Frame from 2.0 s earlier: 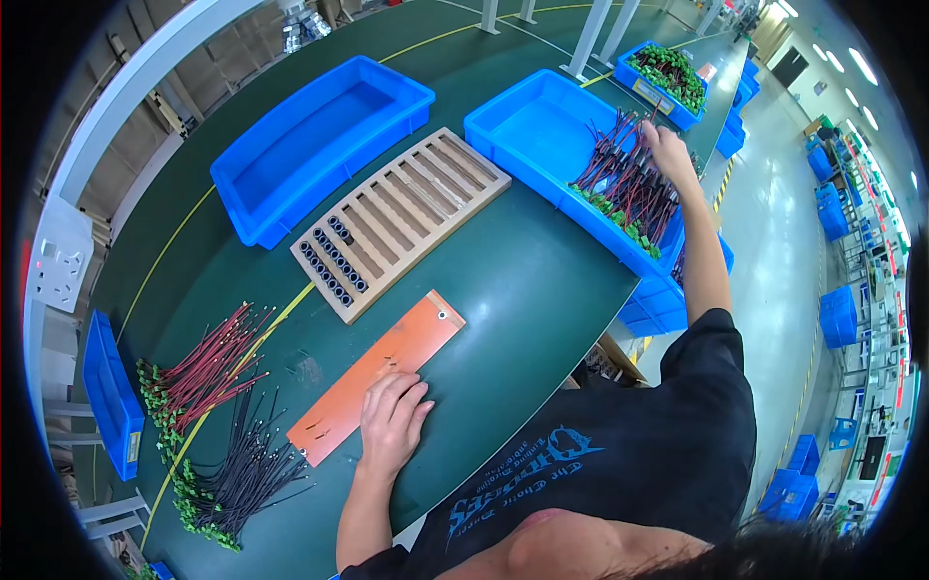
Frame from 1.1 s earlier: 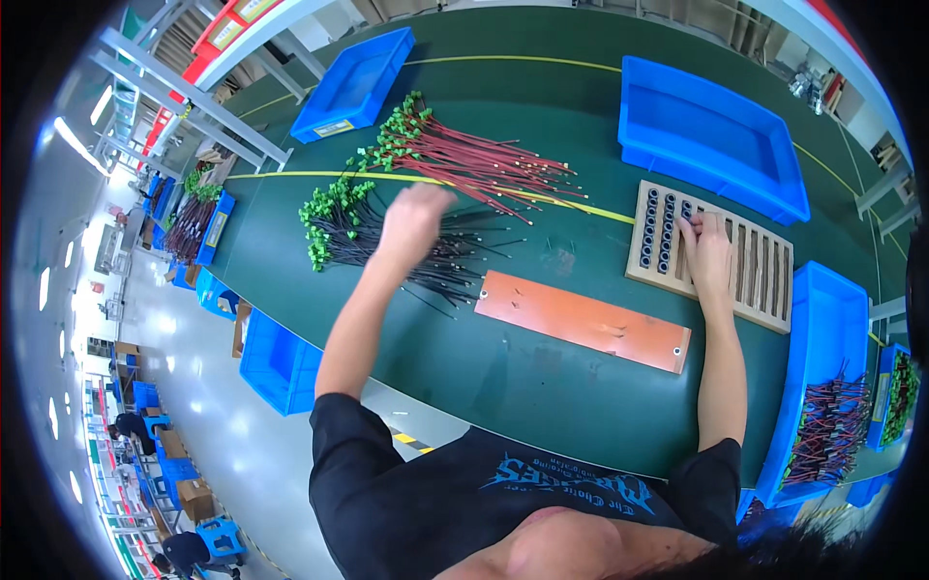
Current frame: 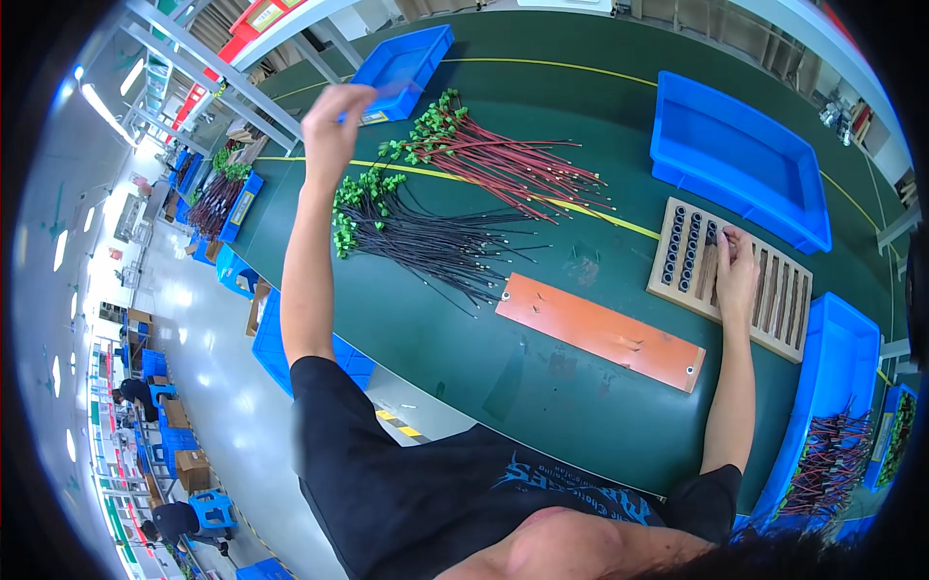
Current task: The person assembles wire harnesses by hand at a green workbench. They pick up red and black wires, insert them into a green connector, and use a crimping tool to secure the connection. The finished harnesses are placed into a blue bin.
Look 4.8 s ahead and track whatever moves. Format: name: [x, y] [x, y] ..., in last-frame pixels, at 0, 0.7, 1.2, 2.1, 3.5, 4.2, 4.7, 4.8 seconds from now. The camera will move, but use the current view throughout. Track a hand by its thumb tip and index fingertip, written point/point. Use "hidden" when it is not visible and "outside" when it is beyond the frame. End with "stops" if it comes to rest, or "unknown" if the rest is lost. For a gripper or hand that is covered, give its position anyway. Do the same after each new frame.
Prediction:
black cylindrical ferrite core: [730, 244] [720, 242] [700, 278] [645, 358] [682, 350] stops
red wire with green connector: [374, 91] [309, 99] [269, 107] [580, 350] [597, 359] stops
black wire with green connector: hidden hidden [313, 137] [586, 351] [602, 362] stops
left hand: [370, 106]/[371, 100] [375, 163]/[377, 161] [294, 108]/[296, 101] [576, 354]/[580, 359] [589, 365]/[595, 365] [585, 362]/[592, 357] stops
right hand: [722, 235]/[727, 231] [727, 233]/[727, 224] [737, 230]/[736, 220] [635, 359]/[627, 332] [688, 348]/[676, 332] stops

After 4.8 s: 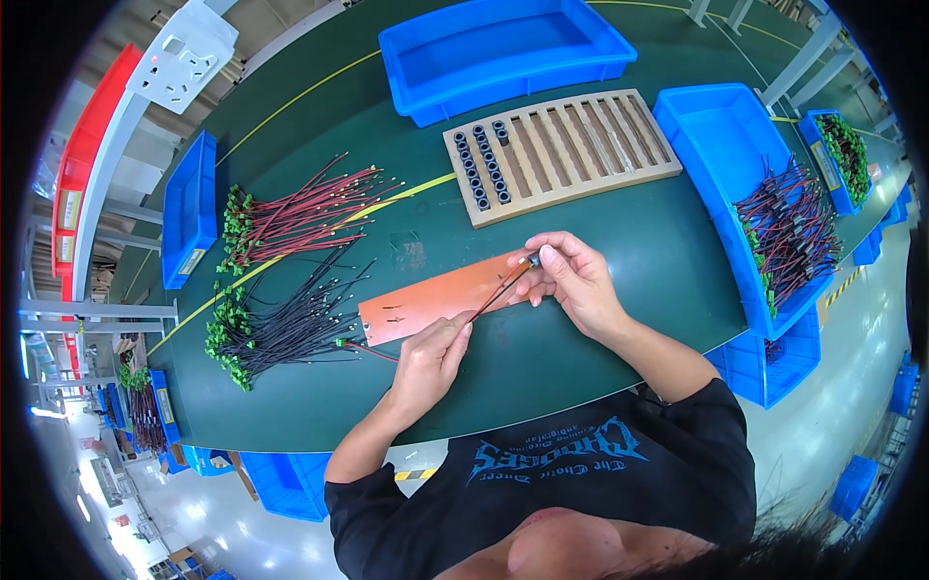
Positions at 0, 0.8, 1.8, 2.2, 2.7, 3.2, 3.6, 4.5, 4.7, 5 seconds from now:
black cylindrical ferrite core: [536, 260] [505, 302] [451, 302] [447, 293] [445, 294] [448, 291] [445, 296] [447, 298] [448, 294] [455, 292]
red wire with green connector: [472, 320] [488, 318] [475, 285] [469, 280] [466, 277] [469, 276] [471, 279] [475, 283] [471, 275] [461, 230]
black wire with green connector: [476, 319] [491, 317] [491, 277] [486, 274] [483, 271] [483, 271] [469, 284] [496, 279] [482, 270] [476, 228]
left hand: [466, 330]/[470, 314] [486, 329]/[491, 321] [384, 330]/[383, 314] [381, 316]/[374, 294] [390, 317]/[372, 289] [393, 361]/[393, 346] [381, 331]/[385, 319] [388, 327]/[387, 308] [385, 325]/[384, 306] [438, 312]/[450, 287]
right hand: [550, 249]/[527, 247] [514, 292]/[490, 289] [453, 297]/[439, 295] [449, 288]/[434, 283] [447, 288]/[438, 289] [449, 286]/[441, 284] [446, 295]/[438, 292] [443, 299]/[434, 295] stops

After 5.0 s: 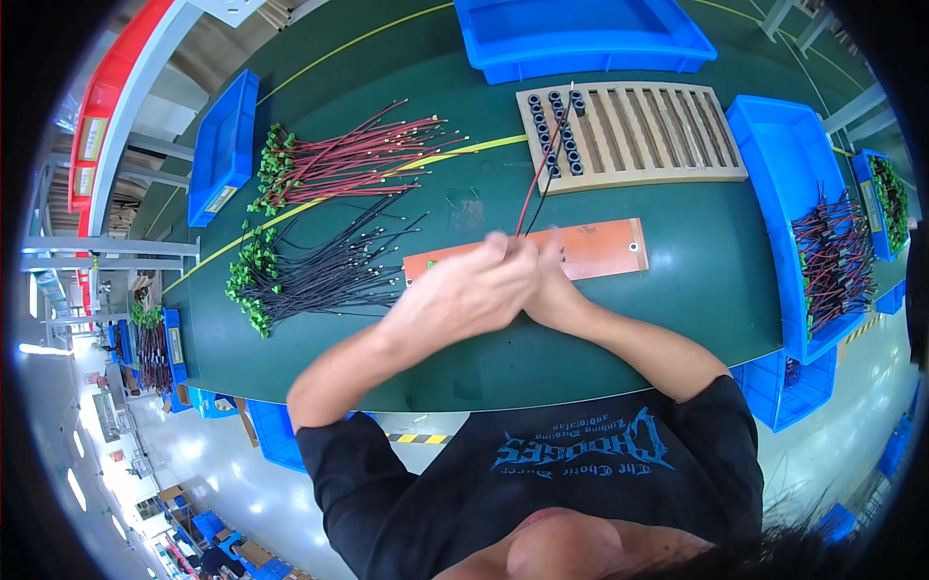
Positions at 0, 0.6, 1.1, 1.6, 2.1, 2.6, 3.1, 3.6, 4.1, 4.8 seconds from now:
black cylindrical ferrite core: [511, 259] [529, 258] [545, 256] [552, 245] [554, 245] [546, 249] [548, 255] [543, 249] stops
red wire with green connector: [528, 196] [489, 236] [519, 243] [541, 221] [546, 239] [558, 268] [559, 268] [539, 236] [540, 247] [550, 259]
black wire with green connector: [544, 196] [500, 247] [521, 247] [535, 220] [544, 241] [560, 272] [560, 271] [536, 231] [544, 248] [552, 260]
left hand: [495, 278]/[513, 253] [466, 245]/[472, 230] [488, 239]/[491, 227] [497, 240]/[501, 230] [513, 258]/[512, 249] [518, 268]/[525, 265] [522, 272]/[527, 267] [519, 256]/[515, 254] [522, 262]/[514, 261] [521, 278]/[516, 276]
right hand: [493, 268]/[490, 260] [483, 272]/[484, 273] [537, 270]/[532, 254] [552, 251]/[544, 238] [556, 251]/[544, 234] [555, 252]/[563, 235] [557, 257]/[564, 242] [561, 254]/[556, 233] [564, 251]/[559, 242] [564, 248]/[564, 237]

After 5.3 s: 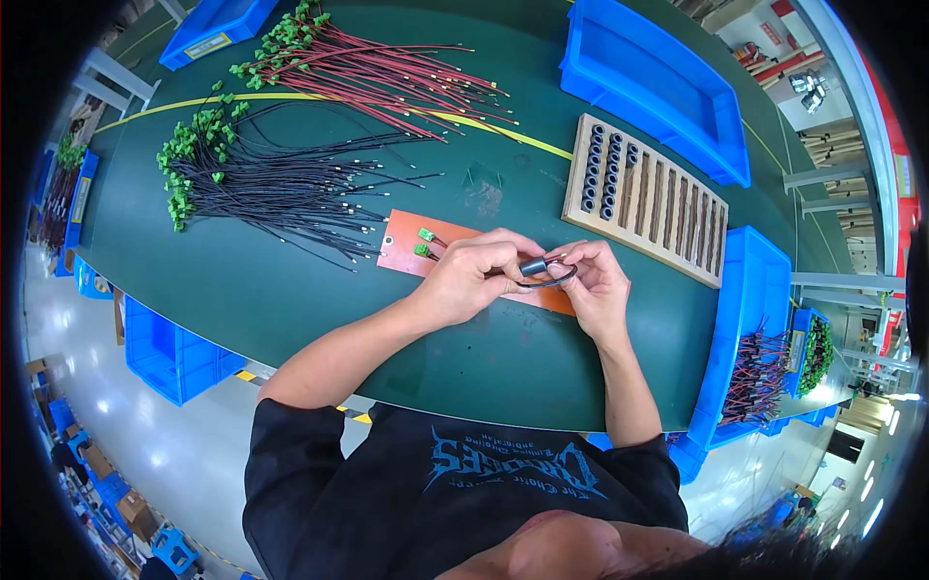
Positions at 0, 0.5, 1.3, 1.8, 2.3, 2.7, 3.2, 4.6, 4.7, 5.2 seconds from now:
red wire with green connector: [546, 281] [544, 282] [539, 281] [549, 281] [537, 270] [532, 272] [525, 295] [547, 272] stops
black wire with green connector: [547, 284] [544, 283] [540, 284] [520, 283] [528, 267] [533, 277] [517, 300] [552, 273] stops
left hand: [509, 279]/[513, 284] [519, 283]/[510, 280] [511, 288]/[505, 283] [515, 293]/[513, 282] [510, 283]/[506, 266] [527, 289]/[513, 288] [533, 276]/[535, 268] [534, 275]/[536, 269] [543, 277]/[545, 271] [541, 280]/[539, 279]
right hand: [555, 269]/[564, 259] [550, 277]/[558, 264] [555, 290]/[546, 275] [610, 278]/[604, 268] [559, 272]/[565, 248] [552, 275]/[554, 272] [558, 278]/[548, 268] [577, 274]/[557, 276] [578, 272]/[557, 280] [577, 271]/[557, 285]

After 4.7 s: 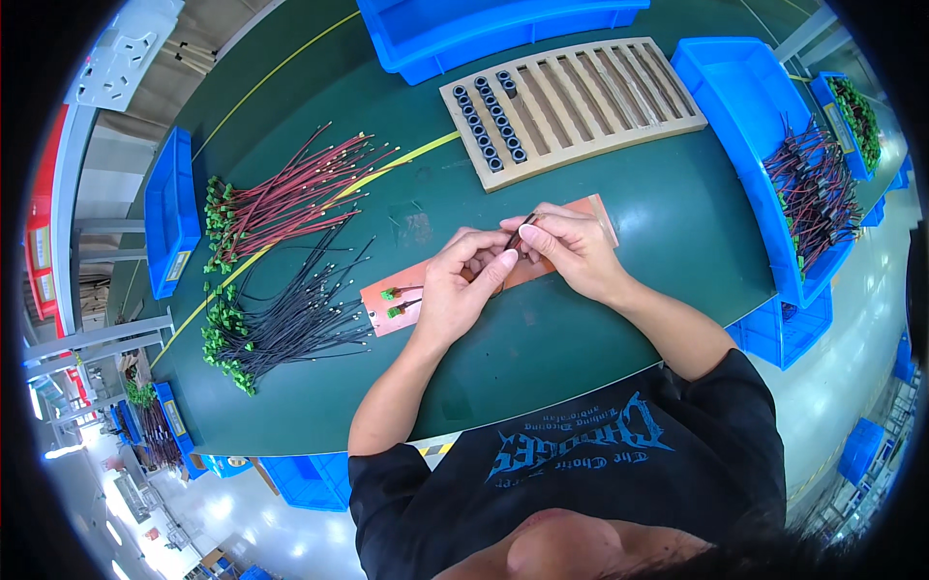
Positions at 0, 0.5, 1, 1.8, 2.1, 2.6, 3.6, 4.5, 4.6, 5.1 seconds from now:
black cylindrical ferrite core: hidden hidden [489, 275] [497, 263] [495, 264] [495, 266] [501, 265] stops
red wire with green connector: [511, 242] [513, 246] [495, 265] [488, 269] [486, 269] [484, 267] [489, 263] [509, 264] [505, 260] [494, 265]
black wire with green connector: [515, 242] [516, 247] [495, 286] [489, 275] [487, 274] [483, 274] [487, 270] [512, 266] [508, 263] [494, 270]
left hand: [506, 256]/[507, 248] [508, 259]/[508, 257] [493, 298]/[479, 275] [493, 275]/[486, 264] [493, 278]/[484, 266] [495, 275]/[487, 264] [507, 272]/[487, 253] [548, 243]/[538, 246] [545, 235]/[541, 231] [513, 271]/[506, 248]
right hand: [526, 231]/[521, 248] [525, 231]/[524, 253] [519, 240]/[524, 247] [535, 250]/[542, 245] [535, 251]/[545, 244] [536, 242]/[545, 240] [560, 229]/[564, 228] [560, 228]/[559, 229] [561, 224]/[562, 225] [554, 217]/[548, 220]

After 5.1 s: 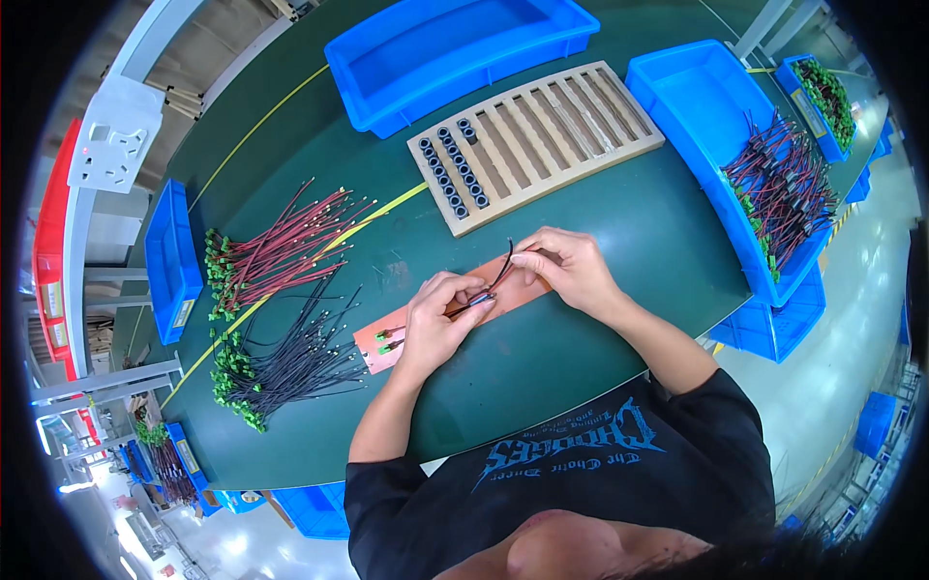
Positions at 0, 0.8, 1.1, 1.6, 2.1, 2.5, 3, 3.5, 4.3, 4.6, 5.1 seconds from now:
red wire with green connector: [469, 303] [471, 303] [472, 302] [470, 306] [466, 305] [480, 290] [482, 290] [472, 292] [456, 299] [459, 297] [466, 293]
black wire with green connector: [469, 307] [471, 306] [472, 306] [470, 310] [466, 309] [483, 291] [485, 291] [475, 294] [457, 303] [460, 301] [466, 297]
left hand: [488, 306]/[480, 285] [485, 313]/[477, 290] [486, 313]/[477, 291] [490, 314]/[480, 293] [488, 317]/[480, 289] [474, 304]/[476, 288] [486, 300]/[483, 281] [454, 278]/[476, 275] [401, 347]/[394, 328] [409, 350]/[397, 340] [479, 315]/[468, 273]
right hand: [518, 255]/[514, 257] [514, 260]/[503, 261] [509, 267]/[499, 267] [514, 249]/[501, 262] [519, 242]/[505, 261] [517, 241]/[501, 256] [513, 247]/[499, 260] [518, 238]/[501, 254] [527, 236]/[511, 257] [528, 237]/[512, 256] [520, 246]/[506, 265]

